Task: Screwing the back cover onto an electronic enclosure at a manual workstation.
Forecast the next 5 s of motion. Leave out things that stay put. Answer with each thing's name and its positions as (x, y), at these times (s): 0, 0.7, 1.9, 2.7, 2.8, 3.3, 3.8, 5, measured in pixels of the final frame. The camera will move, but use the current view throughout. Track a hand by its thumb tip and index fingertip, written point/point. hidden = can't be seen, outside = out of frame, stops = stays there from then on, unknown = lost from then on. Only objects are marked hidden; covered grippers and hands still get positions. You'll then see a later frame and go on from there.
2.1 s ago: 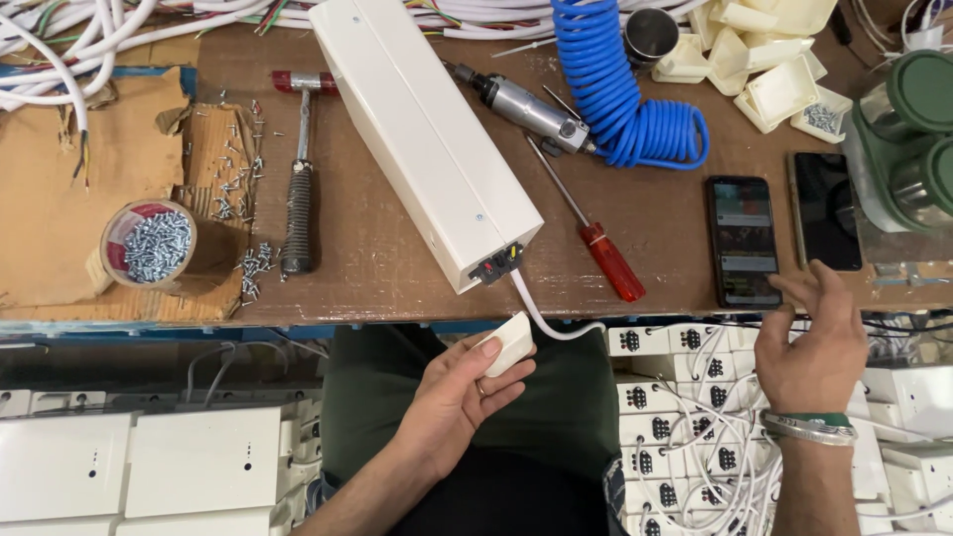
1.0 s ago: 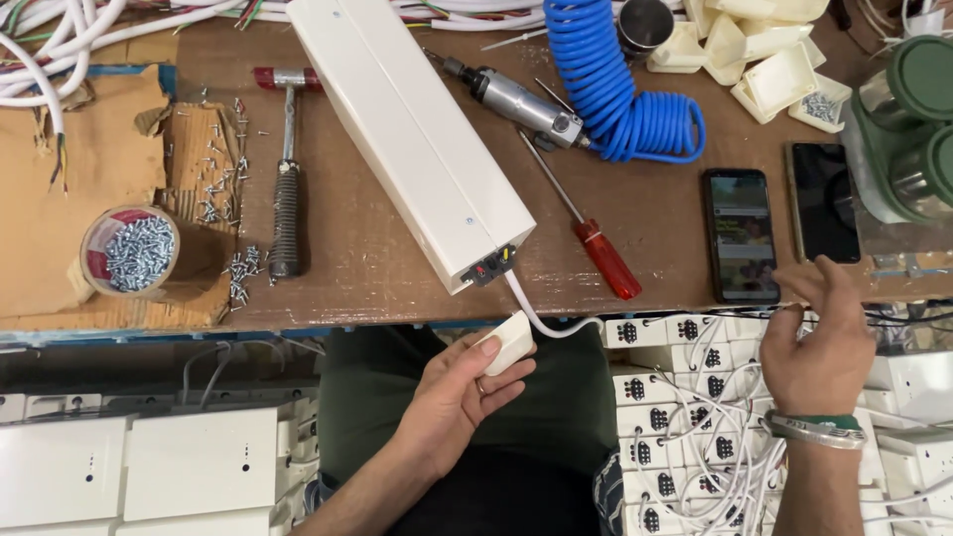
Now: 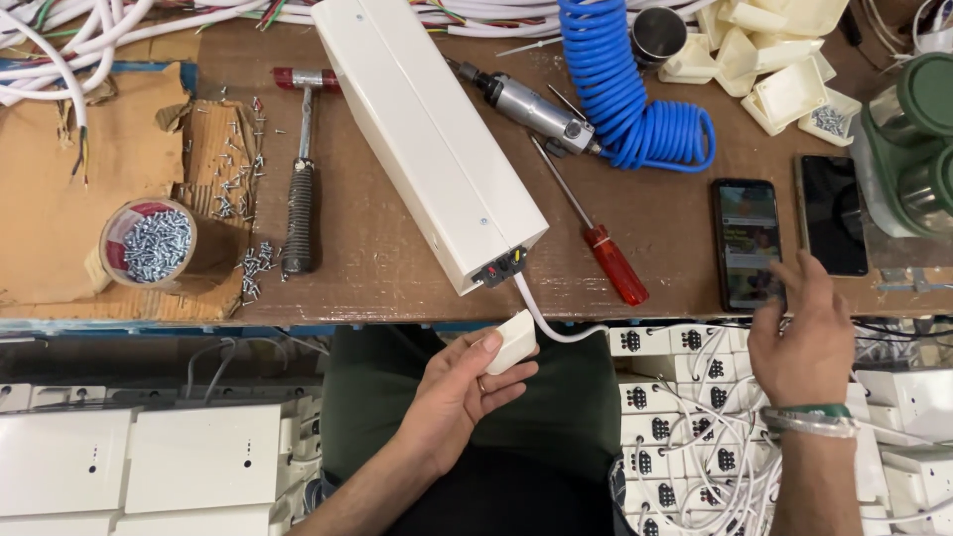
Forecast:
red-handled screwdriver: (594, 234) (594, 234) (594, 234) (594, 234) (594, 234) (594, 234) (594, 234) (629, 391)
left hand: (487, 337)/(508, 337) (498, 337)/(518, 337) (488, 338)/(510, 336) (488, 337)/(510, 337) (488, 337)/(510, 337) (490, 337)/(511, 337) (491, 340)/(513, 337) (503, 334)/(498, 313)
right hand: (773, 300)/(802, 251) (774, 329)/(784, 281) (774, 309)/(785, 264) (777, 297)/(788, 255) (780, 295)/(793, 251) (774, 304)/(784, 253) (780, 321)/(791, 273) (655, 430)/(656, 418)

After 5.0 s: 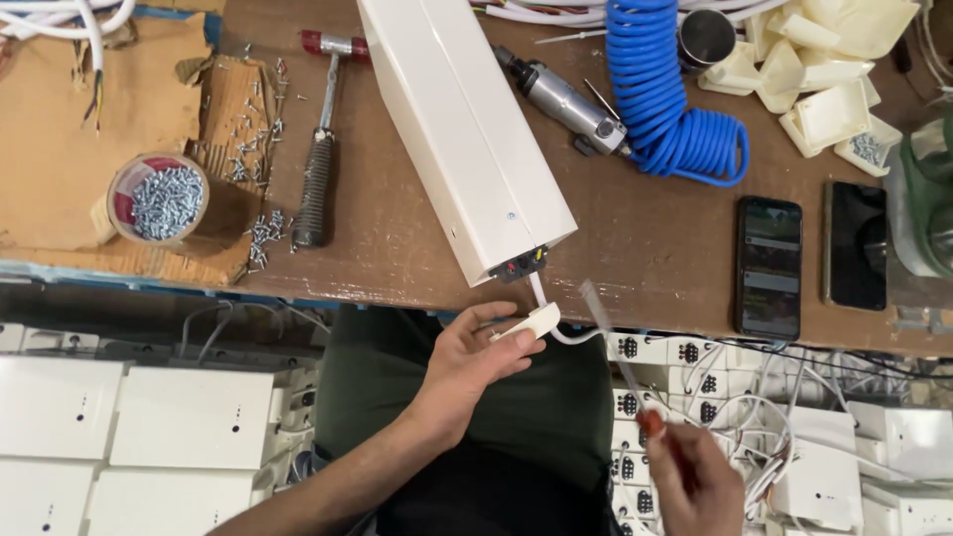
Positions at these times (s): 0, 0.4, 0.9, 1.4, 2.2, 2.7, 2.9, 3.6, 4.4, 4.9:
small white plastic back cover: (530, 323) (535, 320) (547, 279) (533, 260) stops
red-handled screwdriver: (640, 405) (637, 436) (646, 412) (636, 399) (639, 415) (639, 413) (635, 416) (639, 416) (676, 345) (672, 249)
left hand: (520, 334)/(514, 310) (526, 331)/(518, 311) (538, 295)/(528, 269) (521, 269)/(528, 264) (524, 275)/(533, 270) (523, 277)/(534, 271) (526, 278)/(535, 270) (525, 274)/(535, 268) (518, 269)/(530, 268) (515, 275)/(531, 270)
right hand: (657, 445)/(659, 433) (652, 467)/(667, 447) (653, 447)/(668, 422) (646, 433)/(659, 410) (672, 438)/(642, 456) (659, 437)/(649, 442) (678, 421)/(649, 443) (660, 432)/(624, 453) (665, 367)/(674, 360) (724, 338)/(830, 297)

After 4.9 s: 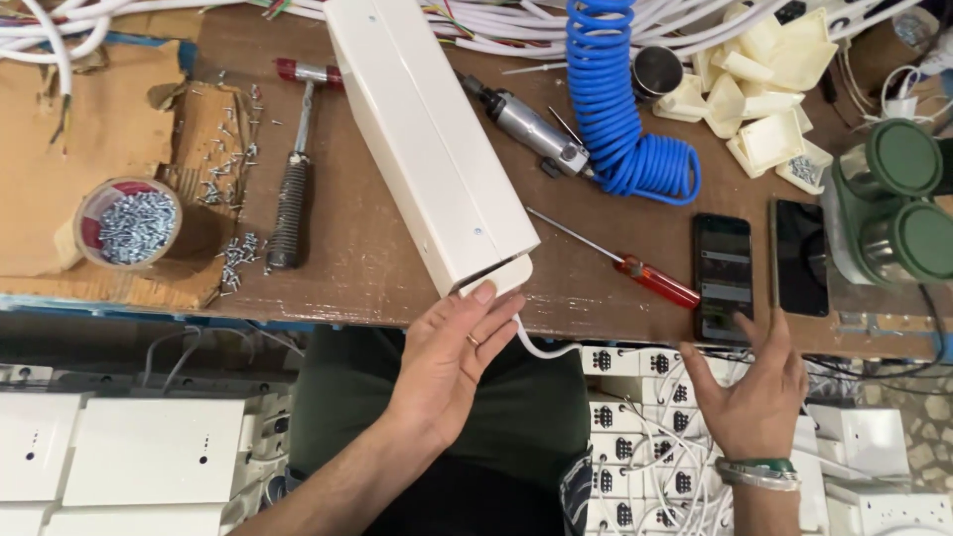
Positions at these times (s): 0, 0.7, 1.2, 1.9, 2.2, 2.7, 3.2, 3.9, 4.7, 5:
right hand: (684, 347)/(774, 305) (684, 326)/(772, 282) (684, 307)/(779, 256) (700, 346)/(788, 300) (701, 349)/(787, 303) (692, 332)/(776, 285) (695, 336)/(777, 291) (690, 328)/(773, 284) (693, 335)/(781, 299) (683, 330)/(768, 286)

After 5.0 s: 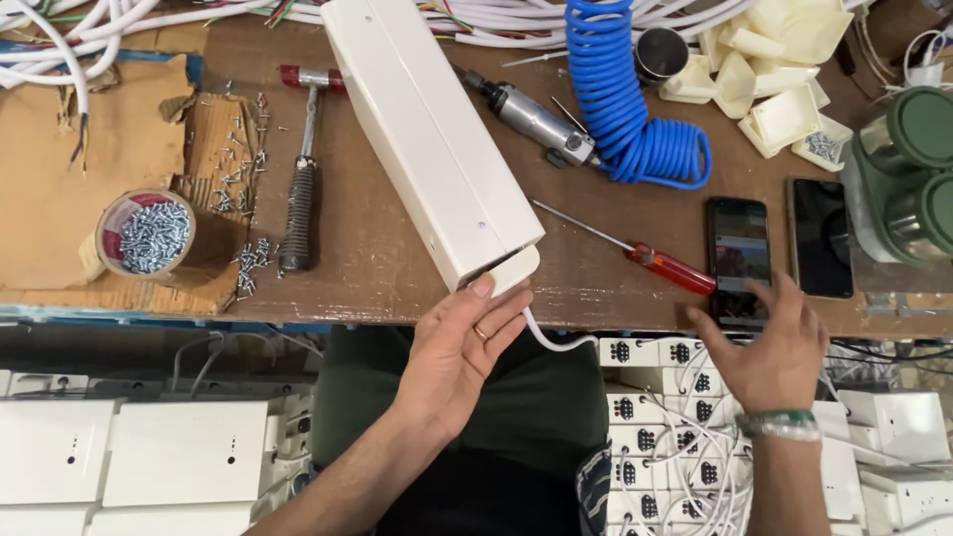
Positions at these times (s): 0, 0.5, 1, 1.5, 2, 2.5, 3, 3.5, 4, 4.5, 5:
red-handled screwdriver: (633, 250) (633, 250) (600, 251) (594, 254) (594, 254) (594, 254) (602, 254) (592, 246) stops
right hand: (693, 315)/(779, 266) (692, 320)/(771, 272) (622, 281)/(632, 252) (699, 301)/(759, 261) (771, 328)/(771, 281) (770, 315)/(784, 264) (601, 302)/(621, 260) (674, 304)/(719, 273) (819, 249)/(854, 220) (757, 311)/(782, 295) (578, 317)/(612, 275)

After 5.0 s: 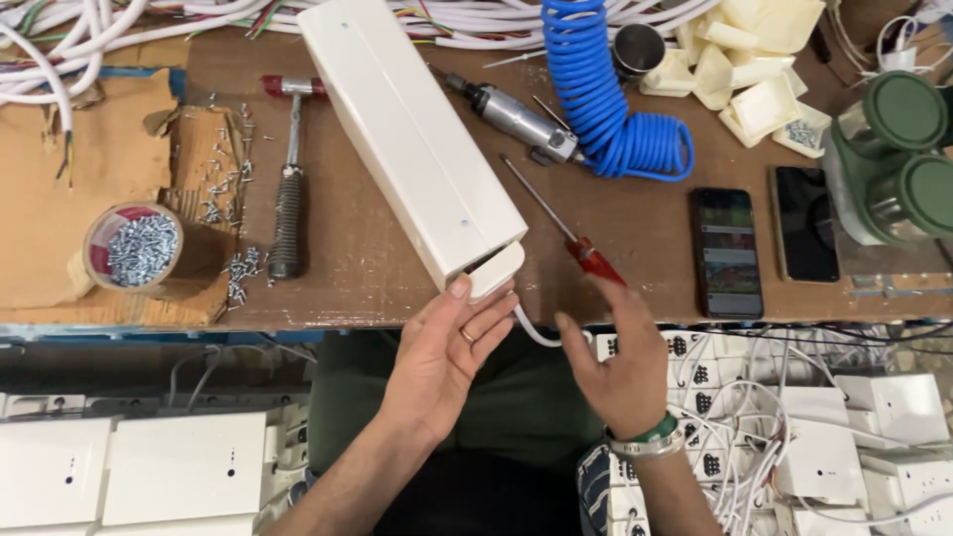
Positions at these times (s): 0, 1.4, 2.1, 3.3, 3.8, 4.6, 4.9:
small white plastic back cover: (493, 270) (493, 271) (490, 267) (456, 264) (490, 262) stops
red-handled screwdriver: (578, 244) (575, 433) (569, 423) (566, 407) (549, 408) (557, 417) (551, 422)
left hand: (456, 284)/(489, 275) (462, 277)/(499, 270) (469, 286)/(492, 279) (466, 293)/(485, 284) (485, 335)/(501, 338) (504, 340)/(523, 344) (504, 336)/(524, 344)
right hand: (567, 315)/(597, 272) (582, 462)/(590, 426) (573, 453)/(583, 418) (585, 423)/(582, 424) (556, 442)/(565, 411) (563, 449)/(562, 437) (575, 439)/(546, 467)

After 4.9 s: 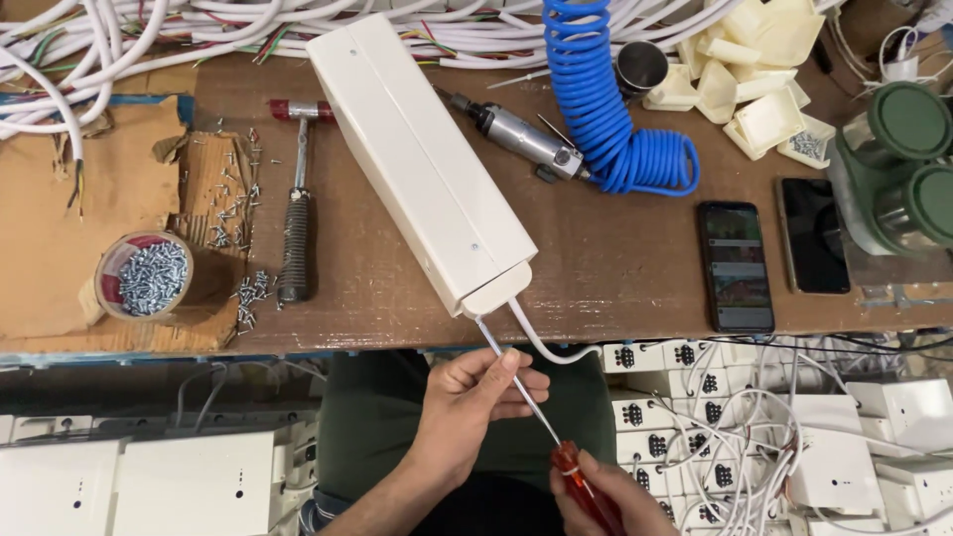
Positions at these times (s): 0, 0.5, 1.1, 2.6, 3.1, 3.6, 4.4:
left hand: (510, 357)/(531, 365) (507, 350)/(528, 359) (503, 351)/(523, 357) (487, 322)/(508, 321) (488, 322)/(507, 321) (485, 326)/(505, 325) (489, 334)/(512, 340)
right hand: (585, 460)/(556, 489) (613, 406)/(627, 410) (669, 275)/(734, 229) (581, 464)/(572, 448) (587, 451)/(554, 471) (569, 467)/(556, 461) (685, 347)/(753, 302)

